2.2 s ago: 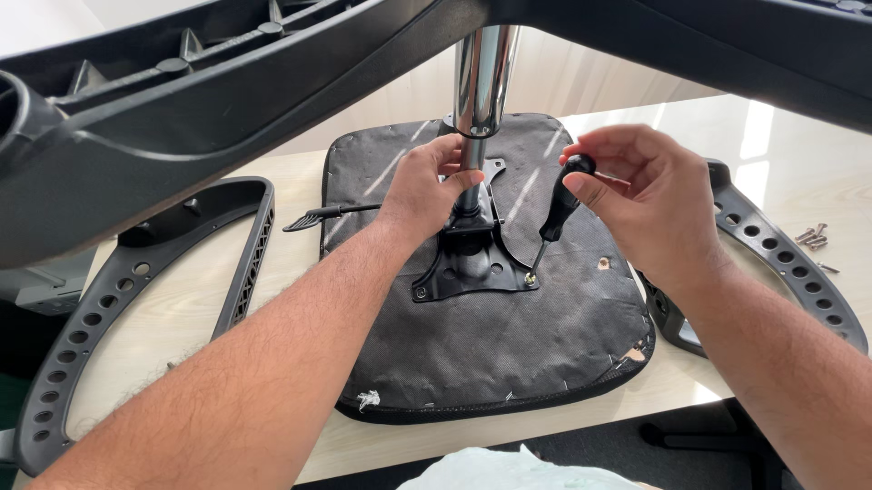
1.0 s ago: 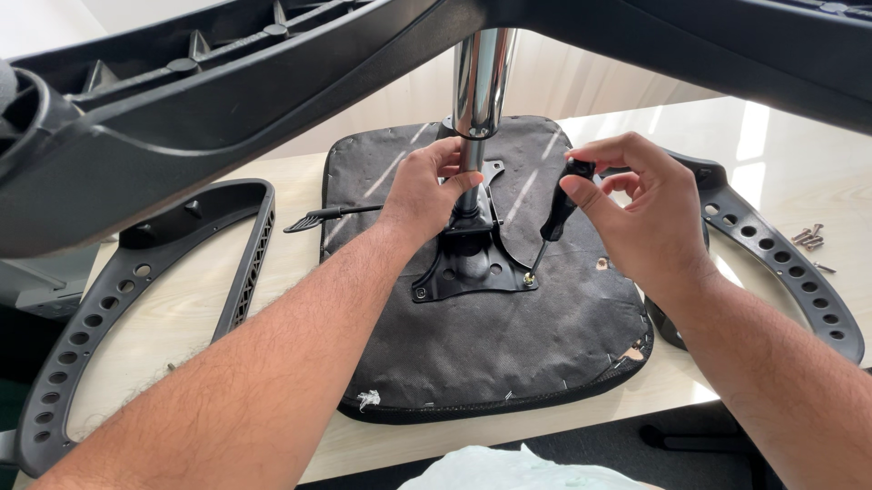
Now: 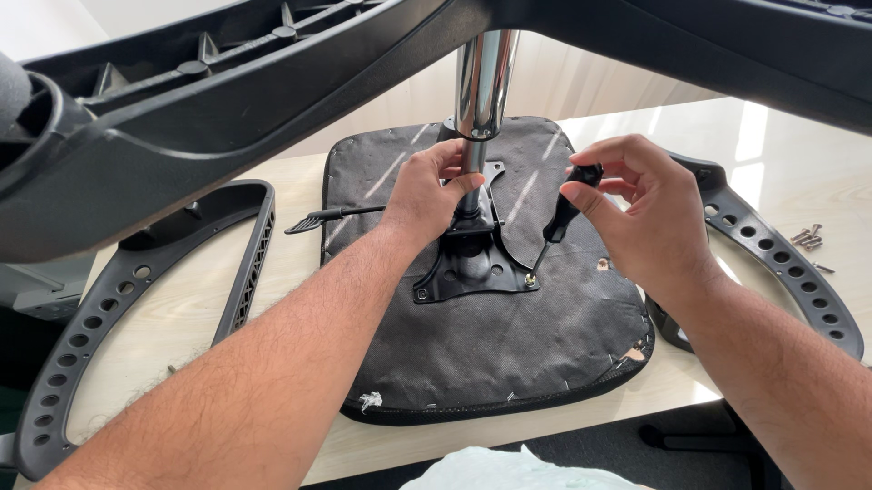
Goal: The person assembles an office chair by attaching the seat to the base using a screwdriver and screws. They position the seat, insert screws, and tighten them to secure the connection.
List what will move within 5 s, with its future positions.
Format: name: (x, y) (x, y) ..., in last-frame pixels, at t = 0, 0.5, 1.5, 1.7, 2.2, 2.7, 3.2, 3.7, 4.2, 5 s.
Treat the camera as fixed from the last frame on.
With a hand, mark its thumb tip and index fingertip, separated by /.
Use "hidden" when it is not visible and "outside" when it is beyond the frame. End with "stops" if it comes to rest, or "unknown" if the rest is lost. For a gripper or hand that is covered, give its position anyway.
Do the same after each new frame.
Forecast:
right hand: (563, 192)/(575, 162) (555, 196)/(560, 165) (553, 185)/(568, 163) (552, 186)/(561, 164) (552, 197)/(547, 172) (547, 208)/(553, 168) (554, 194)/(550, 156) (558, 182)/(554, 150) (556, 178)/(545, 156) (558, 188)/(559, 151)

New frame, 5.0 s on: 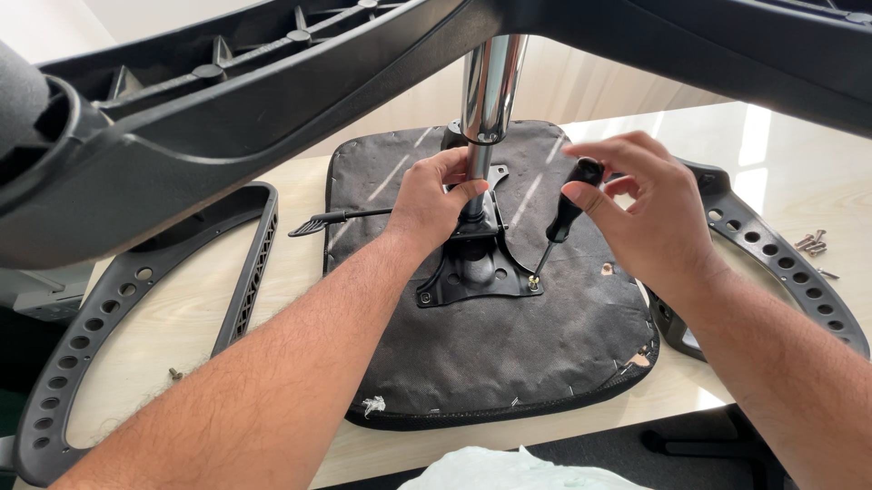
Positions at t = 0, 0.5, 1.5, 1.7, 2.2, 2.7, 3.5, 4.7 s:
black-handled screwdriver: (563, 219) (556, 221) (519, 301) (518, 301) (545, 288) stops
small brass screw: (534, 282) (530, 279) (530, 276) (530, 276) (523, 272) (532, 245) (463, 313) (415, 342)
left hand: (485, 184)/(485, 162) (485, 183)/(484, 163) (485, 183)/(483, 162) (485, 184)/(483, 161) (475, 257)/(464, 216) (472, 269)/(469, 258) (431, 272)/(489, 274) (337, 319)/(400, 290)
right hand: (565, 193)/(566, 156) (558, 209)/(559, 168) (558, 311)/(565, 290) (552, 314)/(557, 292) (525, 276)/(522, 266) (538, 235)/(535, 233) (609, 208)/(491, 237) (417, 338)/(412, 333)

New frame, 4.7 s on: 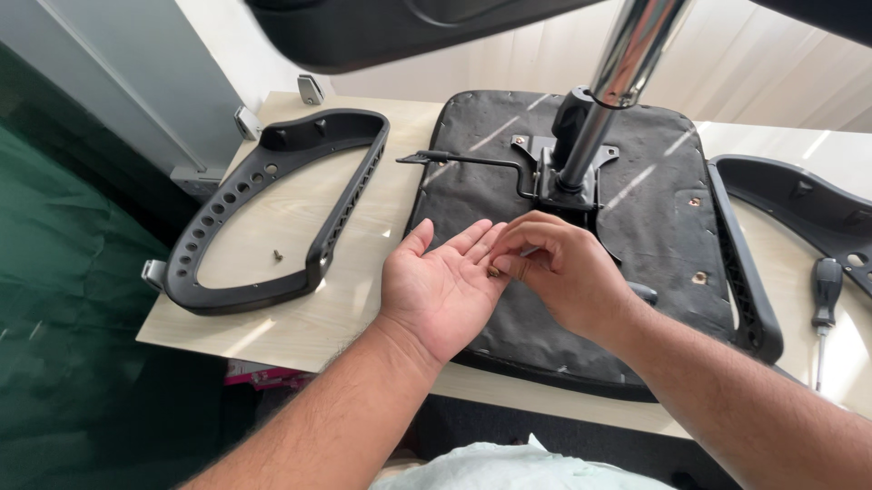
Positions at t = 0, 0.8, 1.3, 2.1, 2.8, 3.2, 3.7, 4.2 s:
black-handled screwdriver: (640, 293) (640, 293) (640, 293) (640, 293) (588, 279) (649, 259) (823, 281) (777, 298)
small brass screw: (493, 269) (312, 207) (274, 225) (283, 232) stops
left hand: (430, 225)/(491, 221) (304, 214)/(305, 212) (271, 228)/(268, 224) (409, 218)/(409, 200) (504, 311)/(491, 250) (498, 306)/(486, 249) unknown
right hand: (498, 262)/(494, 258) (313, 209)/(320, 199) (318, 205)/(319, 202) (490, 219)/(495, 205) (587, 293)/(596, 270) (645, 281)/(657, 271) (812, 296)/(828, 301) (763, 300)/(781, 305)

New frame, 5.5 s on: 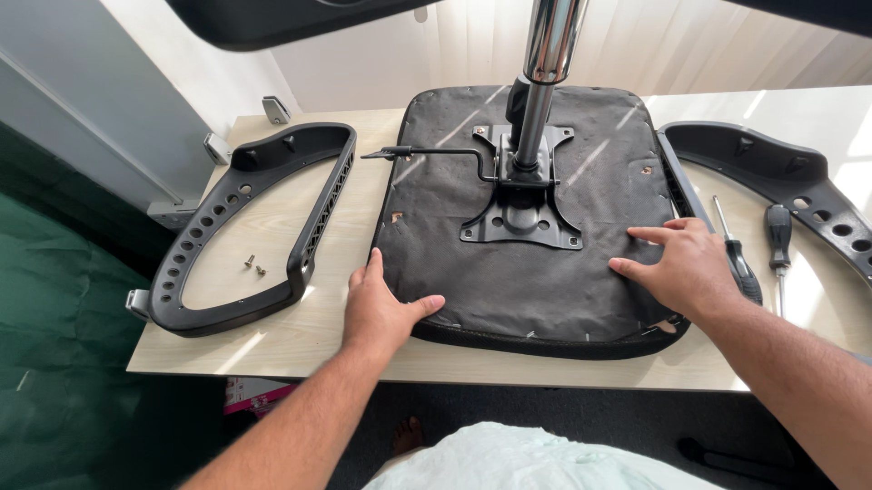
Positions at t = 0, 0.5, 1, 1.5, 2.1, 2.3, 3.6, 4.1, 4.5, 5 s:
black office chair seat with column and base: (525, 214) (510, 211) (509, 210) (509, 210) (509, 210) (509, 210) (509, 210) (509, 210) (510, 202) (509, 199)
black plastic loop armrest: (777, 238) (777, 238) (800, 239) (805, 229) (820, 219) (819, 216) (834, 193) (771, 179) stops
left hand: (444, 303)/(368, 252) (406, 285)/(353, 239) (318, 274)/(305, 245) (310, 276)/(302, 248) (318, 257)/(298, 231) (318, 256)/(321, 225) (315, 241)/(312, 204) (462, 295)/(406, 251) (445, 280)/(398, 227) (440, 279)/(396, 224)
right hand: (608, 269)/(631, 236) (679, 267)/(704, 231) (721, 276)/(730, 233) (754, 283)/(763, 236) (745, 261)/(775, 216) (737, 267)/(747, 218) (768, 270)/(780, 204) (605, 228)/(623, 191) (591, 248)/(623, 208) (746, 251)/(738, 226)

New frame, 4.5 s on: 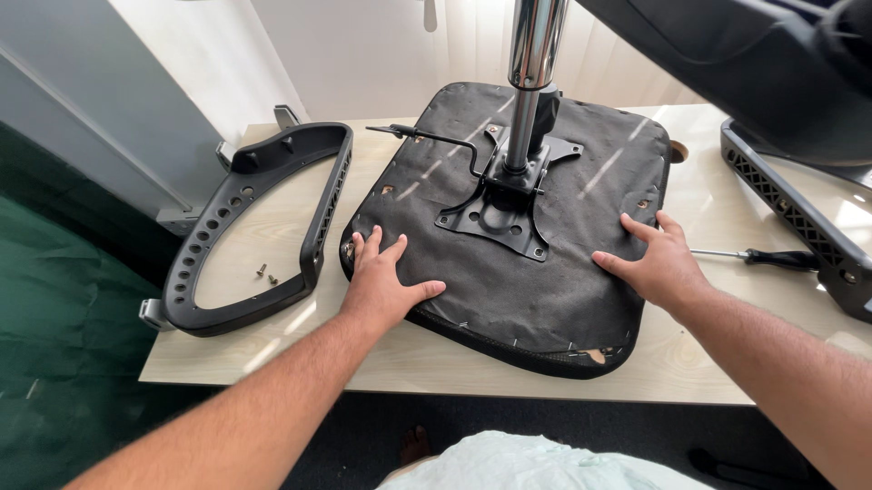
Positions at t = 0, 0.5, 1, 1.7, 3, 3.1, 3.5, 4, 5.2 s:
black-handled screwdriver: (758, 257) (743, 254) (748, 236) (759, 250) stops
black office chair seat with column and base: (510, 215) (508, 212) (509, 211) (514, 216) (507, 200) (506, 203) (508, 220) (506, 236) (549, 229)
left hand: (444, 292)/(399, 239) (439, 291)/(397, 236) (433, 292)/(392, 235) (435, 289)/(376, 240) (453, 302)/(366, 281) (449, 308)/(367, 286) (439, 324)/(357, 293) (411, 321)/(360, 283) (480, 345)/(407, 269)
right hand: (593, 261)/(627, 220) (758, 265)/(750, 239) (751, 240)/(762, 232) (621, 193)/(655, 171) (628, 178)/(674, 154) (628, 185)/(672, 161) (640, 216)/(689, 191) (637, 247)/(705, 227) (696, 254)/(737, 254)

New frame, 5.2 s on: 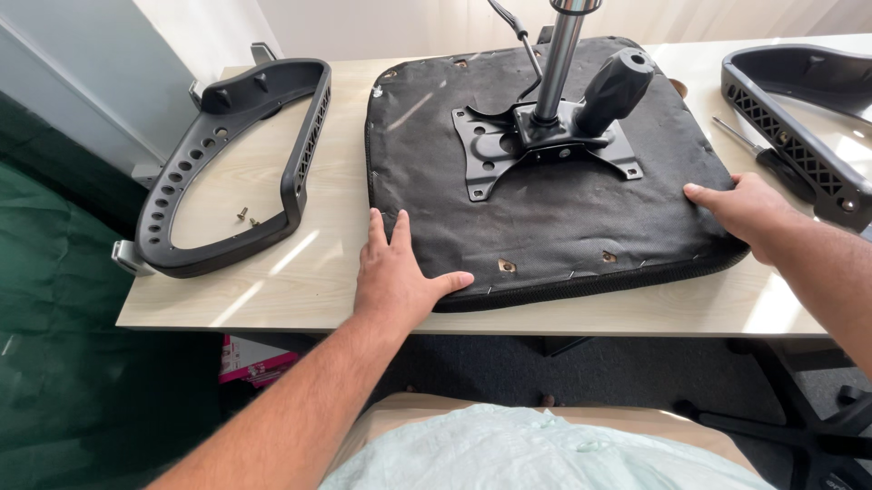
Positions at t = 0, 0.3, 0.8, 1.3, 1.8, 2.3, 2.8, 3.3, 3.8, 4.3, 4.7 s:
black office chair seat with column and base: (542, 166) (529, 170) (526, 167) (521, 175) (523, 172) (527, 183) (522, 179) (511, 180) (506, 180) stops
left hand: (474, 283)/(397, 212) (431, 277)/(371, 198) (391, 223)/(368, 136) (512, 254)/(464, 182) (493, 247)/(460, 175) (465, 237)/(446, 166) (543, 260)/(495, 196) (493, 262)/(466, 192) (477, 260)/(453, 193) (477, 261)/(452, 195) (528, 302)/(471, 212)
right hand: (685, 191)/(724, 191) (665, 219)/(718, 223) (643, 243)/(702, 259) (594, 212)/(612, 159) (587, 220)/(617, 174) (571, 234)/(611, 200) (635, 182)/(657, 139) (610, 210)/(652, 168) (837, 72)/(792, 74) (583, 154)/(589, 78) (527, 195)/(533, 123)

